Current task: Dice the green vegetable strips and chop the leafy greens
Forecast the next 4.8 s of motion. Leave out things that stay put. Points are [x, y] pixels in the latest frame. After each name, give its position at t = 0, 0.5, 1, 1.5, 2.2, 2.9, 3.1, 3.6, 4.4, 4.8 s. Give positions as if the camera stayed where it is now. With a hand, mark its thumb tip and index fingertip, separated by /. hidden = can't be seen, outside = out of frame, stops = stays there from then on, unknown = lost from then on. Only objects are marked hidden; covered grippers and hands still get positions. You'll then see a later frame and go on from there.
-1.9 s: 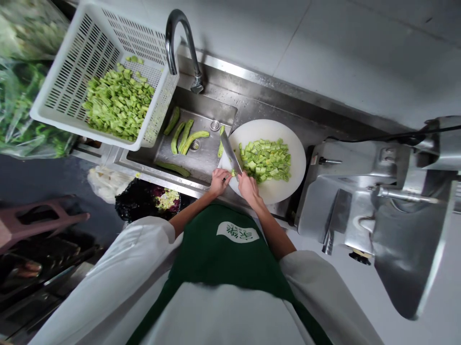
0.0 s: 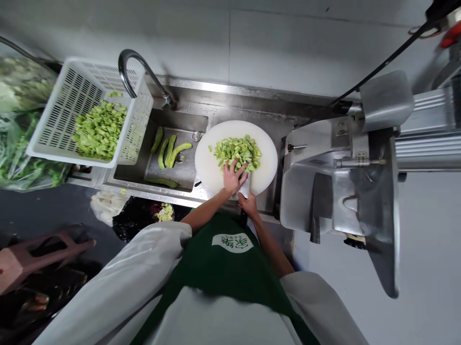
steel cleaver with black handle: [245, 186] [253, 182] [211, 164] [93, 139] [254, 189] [244, 183] [243, 181] [236, 181] [111, 145] [251, 182]
pile of diced green gourd: [238, 153] [239, 156] [221, 144] [236, 155] [236, 155] [243, 151] [242, 152] [241, 154] [240, 148] [240, 148]
left hand: [247, 174]/[246, 164] [257, 177]/[259, 169] [211, 156]/[212, 144] [84, 127]/[82, 124] [207, 181]/[213, 158] [249, 178]/[249, 164] [247, 178]/[249, 167] [243, 179]/[244, 165] [94, 125]/[93, 126] [192, 149]/[195, 135]
right hand: [238, 193]/[241, 195] [242, 195]/[246, 198] [201, 181]/[207, 184] [100, 156]/[104, 156] [242, 201]/[248, 210] [236, 189]/[238, 193] [235, 191]/[237, 196] [226, 191]/[228, 197] [117, 161]/[128, 164] [237, 195]/[243, 206]

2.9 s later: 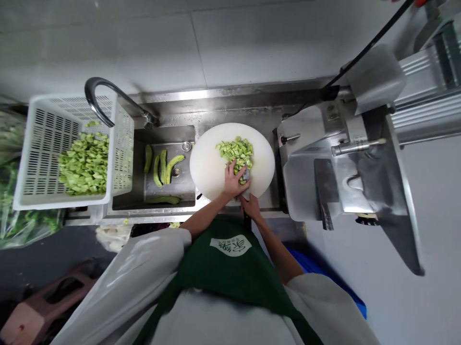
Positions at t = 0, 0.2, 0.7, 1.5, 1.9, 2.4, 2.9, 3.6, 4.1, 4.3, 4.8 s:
steel cleaver with black handle: [246, 188] [244, 186] [237, 189] [100, 185] [252, 187] [264, 171] [250, 173] [160, 168] [109, 176] [197, 173] [261, 181]
pile of diced green gourd: [237, 154] [237, 156] [236, 159] [234, 153] [234, 153] [245, 149] [245, 152] [134, 153] [202, 149] [202, 149] [242, 139]
left hand: [250, 181]/[247, 167] [248, 182]/[247, 170] [244, 185]/[241, 171] [78, 166]/[77, 166] [185, 166]/[185, 151] [242, 171]/[246, 147] [255, 172]/[254, 160] [159, 166]/[145, 151] [52, 174]/[58, 173] [76, 159]/[81, 152] [244, 160]/[249, 140]
right hand: [239, 196]/[242, 199] [238, 198]/[242, 202] [229, 201]/[233, 206] [111, 199]/[123, 199] [242, 204]/[250, 212] [259, 186]/[261, 193] [243, 187]/[247, 192] [156, 192]/[165, 193] [118, 190]/[131, 192] [193, 192]/[200, 199] [257, 194]/[260, 202]

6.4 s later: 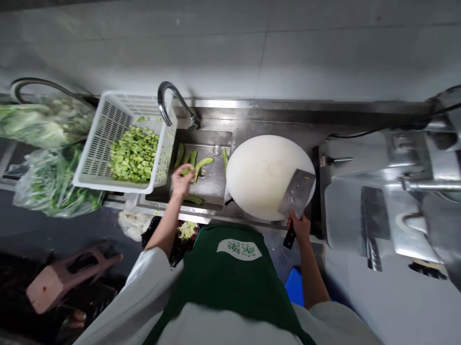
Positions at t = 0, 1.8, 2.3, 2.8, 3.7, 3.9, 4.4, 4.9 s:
steel cleaver with black handle: [297, 196] hidden [290, 194] [295, 195] [296, 186] [292, 179] [259, 181] [263, 184]
long peeled green gourd: hidden hidden hidden [187, 191] [265, 182] [265, 183] [261, 184] [262, 186]
left hand: [196, 170]/[191, 167] [188, 193]/[191, 190] unknown

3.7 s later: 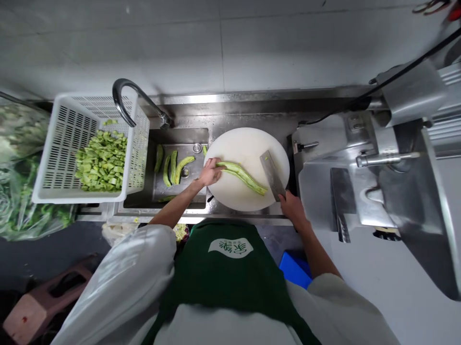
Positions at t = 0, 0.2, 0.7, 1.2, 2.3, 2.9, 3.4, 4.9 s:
steel cleaver with black handle: [272, 175] [266, 169] [235, 175] [238, 177] [242, 179] [244, 182] [249, 192] [246, 194]
long peeled green gourd: [243, 175] [242, 176] [239, 177] [240, 179] [239, 180] [241, 184] stops
left hand: [221, 172]/[224, 169] [216, 171]/[217, 170] [222, 172]/[222, 173] [224, 172]/[224, 171] [228, 166]/[228, 160] [235, 176]/[237, 176] [235, 176]/[240, 169] [238, 180]/[247, 168]
right hand: [281, 196]/[284, 197] [278, 190]/[282, 191] [258, 184]/[254, 180] [259, 189]/[256, 185] [258, 197]/[259, 192] [262, 202]/[261, 197] [265, 219]/[263, 211] [250, 218]/[253, 220]

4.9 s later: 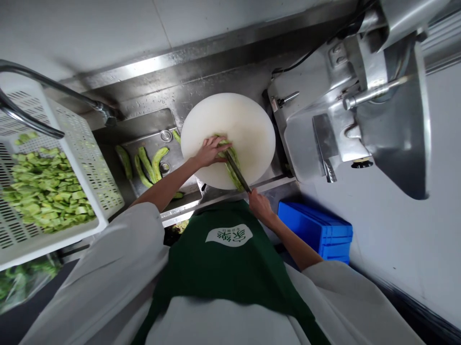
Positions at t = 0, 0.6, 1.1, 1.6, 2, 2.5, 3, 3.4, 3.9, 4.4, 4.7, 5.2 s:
steel cleaver with black handle: [238, 172] [238, 182] [236, 181] [234, 166] [232, 153] [215, 162] [210, 168] [229, 175] [234, 177] [239, 185] [239, 182] [239, 187]
long peeled green gourd: [232, 166] [232, 146] stops
long peeled green gourd: [177, 196] [177, 196] [189, 186] [201, 176] [213, 166] [215, 170] [213, 170] [215, 171] [219, 172] [220, 173] [222, 170] [220, 168]
left hand: [226, 161]/[231, 145] [181, 156]/[181, 151] unknown
right hand: [250, 194]/[252, 195] [258, 197]/[261, 196] [250, 195]/[253, 193] [247, 183]/[251, 183] [248, 173]/[252, 174] [236, 175]/[238, 173] [235, 176]/[233, 174] [256, 189]/[251, 184] [262, 193]/[258, 189] [263, 211]/[259, 205] [262, 205]/[260, 201] [256, 210]/[255, 205]

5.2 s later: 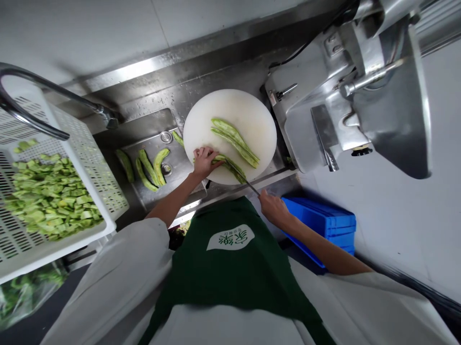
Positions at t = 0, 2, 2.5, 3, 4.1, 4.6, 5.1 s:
steel cleaver with black handle: [245, 180] [238, 166] [244, 153] [244, 152] [203, 138] [221, 151] [239, 158]
long peeled green gourd: [226, 162] [228, 140] stops
peeled green gourd: [178, 138] [174, 156] [216, 169] [213, 152] [205, 146] [210, 147] [218, 150]
left hand: [222, 161]/[219, 154] [174, 168]/[177, 171] [200, 182]/[200, 188] [168, 139]/[173, 146] [196, 139]/[193, 141] [195, 138]/[195, 142] [196, 139]/[197, 134]
right hand: [264, 202]/[262, 197] [251, 184]/[254, 186] [257, 168]/[259, 170] [259, 167]/[260, 168] [225, 158]/[223, 156] [246, 167]/[244, 166] [267, 169]/[265, 169]

